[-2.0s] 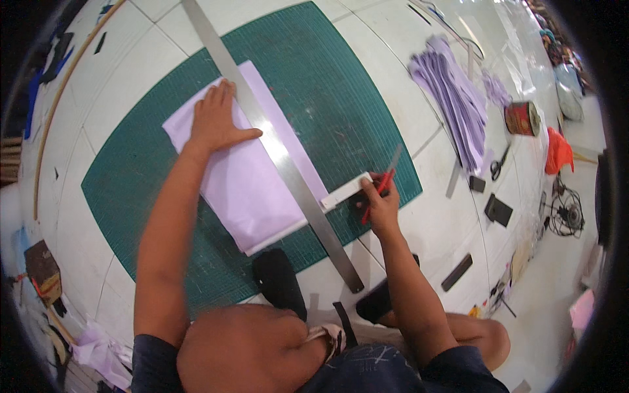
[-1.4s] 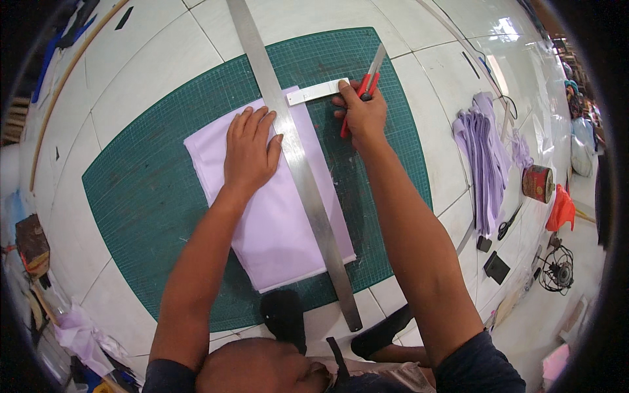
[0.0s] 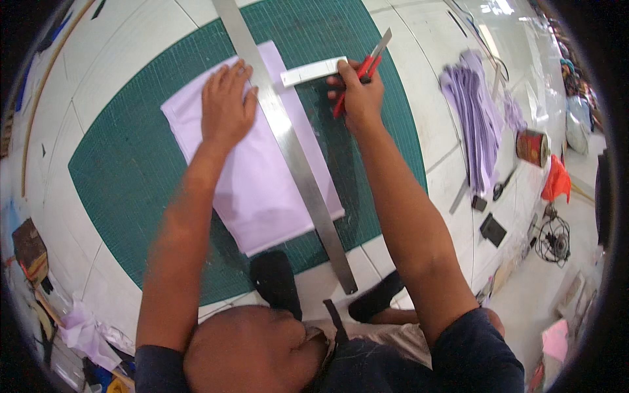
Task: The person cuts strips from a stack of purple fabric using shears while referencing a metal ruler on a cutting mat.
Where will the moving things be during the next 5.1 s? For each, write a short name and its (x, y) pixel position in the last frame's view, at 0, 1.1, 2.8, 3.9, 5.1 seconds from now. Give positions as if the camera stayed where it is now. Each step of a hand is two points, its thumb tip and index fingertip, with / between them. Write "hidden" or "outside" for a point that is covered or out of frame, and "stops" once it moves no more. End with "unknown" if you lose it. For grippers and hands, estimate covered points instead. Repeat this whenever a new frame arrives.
red utility knife: (364, 72) (387, 195) (432, 204) (270, 71) (351, 241)
small white measuring gauge: (313, 71) (360, 211) (397, 214) stops
left hand: (253, 92)/(248, 69) (260, 128)/(243, 62) (269, 135)/(248, 80) (280, 162)/(263, 84) (280, 159)/(255, 79)
right hand: (341, 70)/(345, 71) (371, 190)/(374, 186) (418, 193)/(422, 196) (260, 89)/(279, 85) (350, 257)/(362, 250)

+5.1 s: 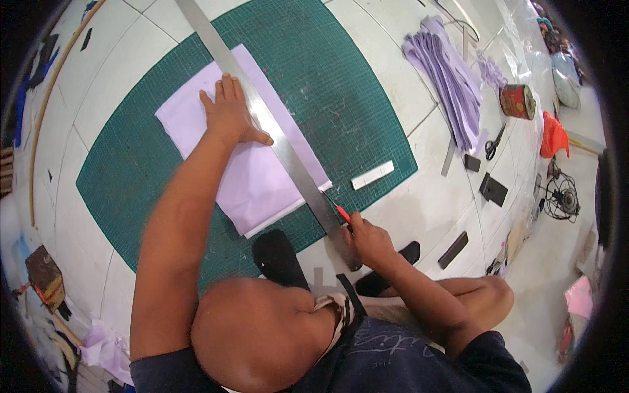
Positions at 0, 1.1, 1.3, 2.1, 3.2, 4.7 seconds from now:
red utility knife: (343, 213) (245, 68) (283, 125) (315, 133) (298, 150) (244, 71)
right hand: (344, 228)/(355, 220) (241, 83)/(257, 78) (282, 144)/(296, 136) (314, 155)/(329, 147) (300, 168)/(312, 159) (240, 85)/(256, 83)

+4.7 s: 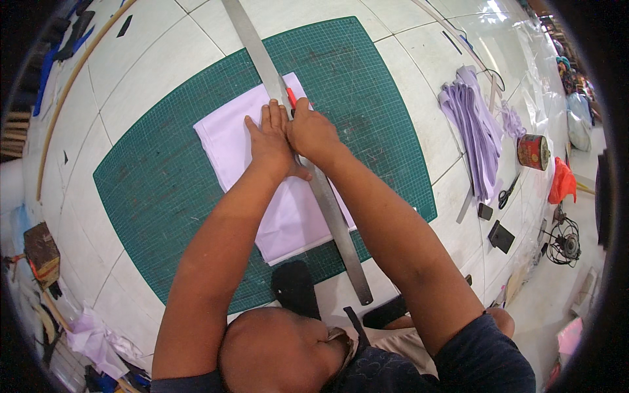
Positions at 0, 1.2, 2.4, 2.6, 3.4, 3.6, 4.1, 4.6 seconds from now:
red utility knife: (292, 98) (378, 259) (321, 149) (297, 116) (314, 151) (341, 206) (376, 264) (380, 223)
purple fabric strip: hidden (327, 115) (327, 115) (327, 115) (327, 115) (327, 115) (327, 115) (343, 162)
left hand: (303, 179)/(283, 109) (298, 174)/(275, 102) (294, 161)/(276, 96) (290, 159)/(275, 98) (292, 161)/(272, 97) (295, 160)/(275, 96) (295, 153)/(271, 96) (297, 70)/(290, 63)
right hand: (286, 112)/(301, 113) (380, 278)/(387, 270) (324, 176)/(331, 167) (299, 142)/(309, 133) (322, 174)/(327, 166) (346, 227)/(353, 221) (376, 282)/(385, 277) (364, 238)/(377, 230)

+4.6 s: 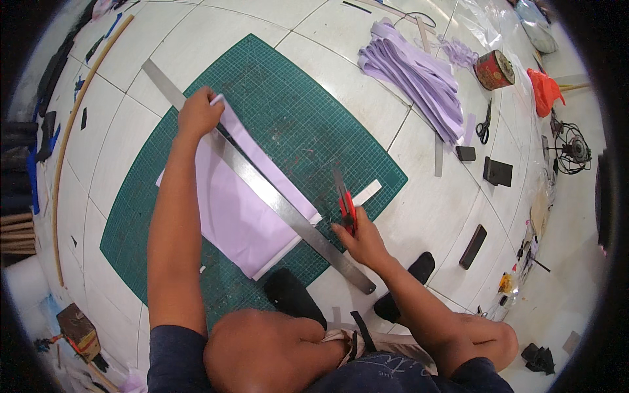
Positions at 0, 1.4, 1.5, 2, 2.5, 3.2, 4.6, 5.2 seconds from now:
long metal ruler: (252, 179) (252, 179) (252, 179) (245, 165) (243, 169) (255, 178) stops
red utility knife: (347, 208) (451, 110) (434, 137) (324, 245) (327, 259) (390, 185) (356, 193) (320, 123)
small white measuring gauge: (366, 194) (366, 194) (366, 194) (366, 194) (366, 194) (364, 198) (321, 212) (273, 143)
purple fabric strip: (265, 165) (420, 77) (420, 77) hidden hidden hidden hidden hidden
left hand: (219, 104)/(213, 100) (319, 28)/(300, 8) (248, 68)/(228, 57) (218, 161)/(201, 142) (213, 161)/(199, 141) (233, 179)/(201, 137) (234, 181)/(200, 136) (217, 149)/(204, 138)
right hand: (335, 227)/(348, 216) (438, 117)/(453, 114) (421, 141)/(432, 140) (324, 261)/(336, 243) (326, 270)/(333, 254) (375, 189)/(394, 179) (334, 199)/(345, 190) (294, 130)/(303, 124)

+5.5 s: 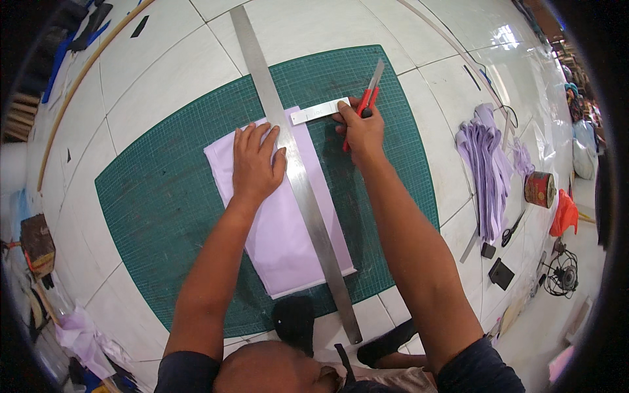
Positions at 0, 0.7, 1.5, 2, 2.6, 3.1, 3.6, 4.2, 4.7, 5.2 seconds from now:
long metal ruler: (297, 177) (293, 170) (303, 193) stops
red utility knife: (366, 102) (358, 102) (410, 239) (395, 241) (426, 236) (358, 200) (296, 131) (316, 190) (353, 297) (336, 212)
small white measuring gauge: (320, 110) (315, 111) (371, 247) (360, 256) (391, 247) (412, 246) stops
left hand: (280, 150)/(277, 128) (280, 154)/(276, 131) (287, 151)/(271, 123) (288, 192)/(269, 120) (296, 193)/(279, 136) (300, 217)/(279, 143) (303, 221)/(288, 147) (300, 219)/(281, 145) stops
right hand: (341, 104)/(350, 101) (333, 106)/(342, 105) (391, 237)/(392, 232) (378, 243)/(380, 237) (406, 237)/(413, 235) (351, 216)/(361, 211) (290, 150)/(306, 148) (312, 213)/(324, 206) (350, 309)/(361, 304) (331, 235)/(346, 228)

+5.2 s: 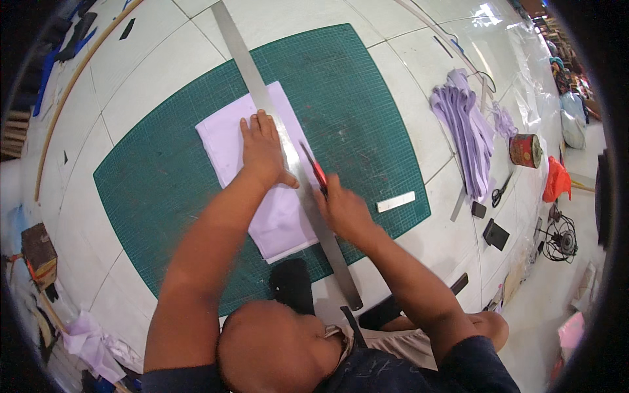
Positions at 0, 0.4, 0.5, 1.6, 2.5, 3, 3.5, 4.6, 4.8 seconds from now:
red utility knife: (319, 174) (275, 103) (274, 103) (352, 256) (274, 101) (327, 214) (352, 259) (277, 100) (295, 145)
right hand: (317, 195)/(331, 188) (270, 120)/(286, 117) (269, 120)/(285, 117) (354, 272)/(364, 264) (270, 118)/(283, 117) (325, 234)/(337, 226) (353, 276)/(364, 269) (272, 117)/(287, 115) (293, 164)/(307, 158)

